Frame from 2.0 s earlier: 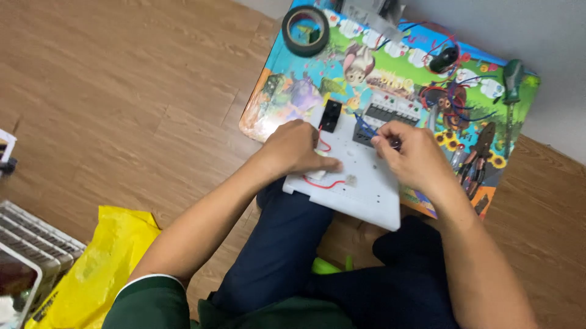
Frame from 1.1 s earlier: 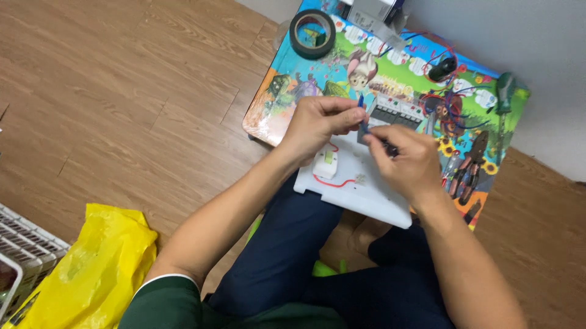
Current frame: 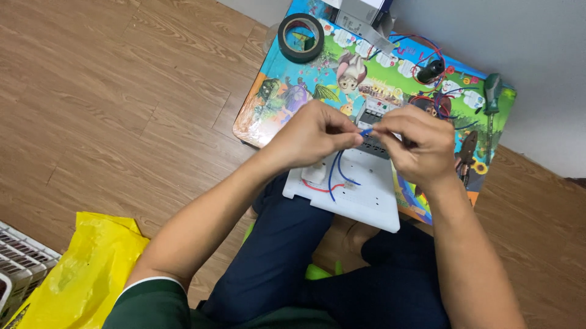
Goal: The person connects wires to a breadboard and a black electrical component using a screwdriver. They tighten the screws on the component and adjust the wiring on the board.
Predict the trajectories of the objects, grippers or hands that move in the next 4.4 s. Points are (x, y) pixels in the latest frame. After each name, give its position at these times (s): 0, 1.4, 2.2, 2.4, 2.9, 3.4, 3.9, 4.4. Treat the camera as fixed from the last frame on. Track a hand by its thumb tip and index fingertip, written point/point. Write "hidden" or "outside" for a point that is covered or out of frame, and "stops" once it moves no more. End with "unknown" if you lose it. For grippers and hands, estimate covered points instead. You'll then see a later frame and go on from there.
red-handled screwdriver: (408, 143) (347, 96) (348, 97) (347, 97) (350, 96) (353, 96) (355, 100) (358, 98)
pair of short blue wires: (337, 163) (280, 154) (297, 147) (297, 148) (298, 148) (308, 150) (333, 150) (328, 160)
left hand: (357, 140)/(361, 139) (291, 132)/(288, 131) (311, 127)/(306, 135) (312, 127)/(309, 134) (304, 132)/(306, 125) (309, 144)/(320, 135) (322, 147)/(331, 139) (313, 146)/(327, 140)
right hand: (372, 125)/(371, 131) (345, 74)/(356, 59) (351, 72)/(358, 58) (350, 73)/(358, 59) (350, 71)/(359, 61) (354, 74)/(363, 61) (355, 76)/(364, 63) (352, 78)/(363, 64)

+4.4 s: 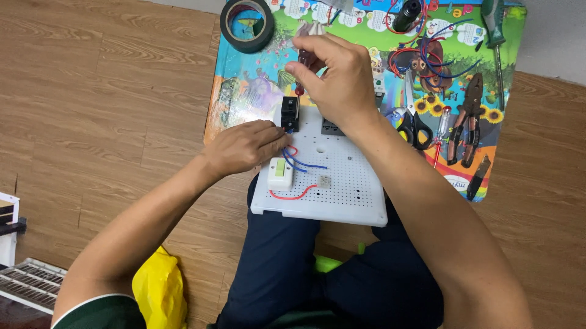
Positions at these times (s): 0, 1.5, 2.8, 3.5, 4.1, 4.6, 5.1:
pair of short blue wires: (293, 160) (303, 152) (307, 148) stops
left hand: (278, 146)/(290, 136) (296, 152)/(292, 138) (289, 135)/(295, 132) (287, 137)/(298, 130) (289, 132)/(296, 131) (282, 139)/(297, 131) (286, 133)/(292, 135)
right hand: (286, 64)/(292, 44) (284, 66)/(288, 43) (284, 67)/(289, 44) (297, 65)/(283, 35) (284, 66)/(286, 41) (295, 72)/(284, 38) (285, 58)/(284, 39)

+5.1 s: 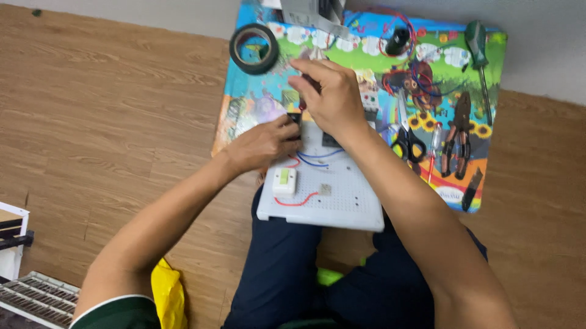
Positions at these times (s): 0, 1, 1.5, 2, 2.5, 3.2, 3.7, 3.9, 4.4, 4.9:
red-handled screwdriver: (303, 101) (299, 103) (302, 101) (299, 104) (322, 125) (351, 152) (344, 154) (341, 155) (335, 146) (375, 81)
pair of short blue wires: (310, 158) (310, 158) (310, 158) (310, 158) (310, 158) (317, 170) (318, 168) (318, 174) (311, 176) (308, 173)
left hand: (291, 144)/(296, 147) (298, 151)/(292, 149) (301, 152)/(295, 148) (299, 149)/(297, 146) (303, 163)/(289, 150) (305, 148)/(317, 145) (316, 149)/(320, 146) (325, 157)/(323, 154) (327, 147)/(322, 151) (324, 142)/(307, 153)
right hand: (291, 77)/(291, 62) (286, 79)/(290, 59) (298, 87)/(294, 61) (290, 84)/(302, 60) (387, 96)/(381, 95) (346, 165)/(341, 156) (343, 159)/(337, 158) (343, 158)/(337, 159) (336, 149)/(332, 152) (393, 54)/(390, 40)

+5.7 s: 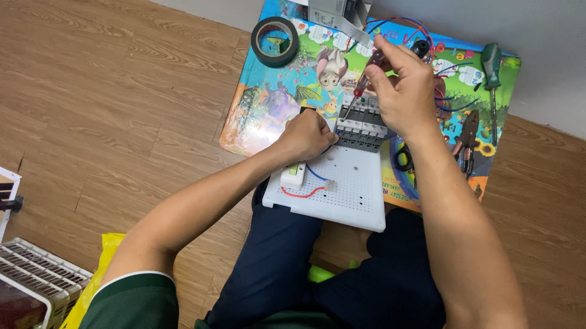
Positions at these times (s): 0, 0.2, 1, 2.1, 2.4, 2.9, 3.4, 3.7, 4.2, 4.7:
red-handled screwdriver: (362, 86) (360, 85) (362, 86) (356, 91) stops
right hand: (370, 68)/(377, 36) (371, 67)/(372, 34) (373, 68)/(369, 43) (351, 68)/(357, 42) (358, 70)/(355, 46) (352, 63)/(352, 37) (350, 63)/(358, 33) (355, 69)/(354, 34) (347, 67)/(347, 42) (344, 69)/(350, 45)

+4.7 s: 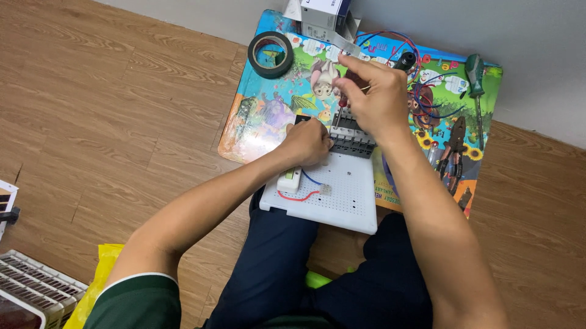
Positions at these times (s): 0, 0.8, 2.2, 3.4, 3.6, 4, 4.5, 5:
white perforated board with mounted components: (323, 176) (323, 176) (323, 176) (323, 176) (323, 176) (326, 172) (334, 148) (331, 132)
red-handled screwdriver: (343, 99) (342, 98) (344, 100) (399, 136) (405, 141) (386, 186) (402, 165) (381, 154)
pair of short blue wires: (309, 176) (309, 176) (308, 176) (307, 174) (317, 120) stops
left hand: (329, 141)/(322, 152) (329, 141)/(322, 153) (331, 142)/(325, 153) (331, 141)/(321, 151) (316, 133)/(310, 140) (277, 163)/(279, 164) (281, 133)/(281, 136) (288, 135)/(289, 130)
right hand: (336, 79)/(340, 57) (342, 81)/(337, 55) (338, 78)/(340, 65) (403, 89)/(405, 79) (386, 156)/(391, 163) (364, 194)/(373, 195) (376, 168)/(383, 171) (360, 158)/(368, 154)

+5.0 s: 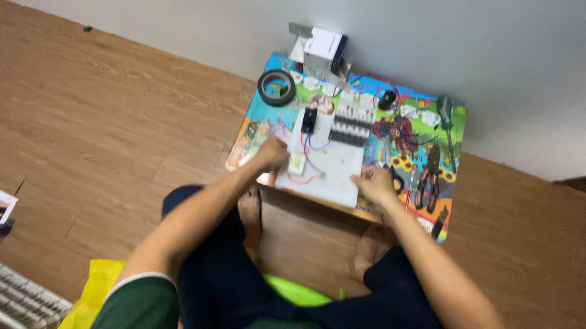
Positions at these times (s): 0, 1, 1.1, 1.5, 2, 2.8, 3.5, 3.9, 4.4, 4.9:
red-handled screwdriver: (368, 175) (369, 166) (375, 156) (363, 153) (347, 150) (366, 176) (357, 154) (357, 154) hidden hidden
pair of short blue wires: (312, 149) (312, 149) (312, 149) (312, 149) (312, 149) (312, 149) (267, 106) (270, 110) (279, 106) (284, 106)
left hand: (288, 156)/(289, 152) (304, 155)/(307, 153) (312, 165)/(316, 164) (317, 164)/(318, 167) (309, 162)/(312, 165) (315, 164)/(316, 166) (314, 161)/(316, 164) (314, 161)/(317, 164) (317, 165)/(318, 164) (313, 159)/(317, 163)
right hand: (350, 178)/(357, 176) (356, 172)/(362, 168) (371, 163)/(368, 159) (365, 153)/(371, 134) (354, 152)/(362, 138) (365, 167)/(374, 162) (324, 162)/(323, 162) (335, 156)/(333, 159) (322, 166)/(325, 165) (330, 161)/(326, 153)

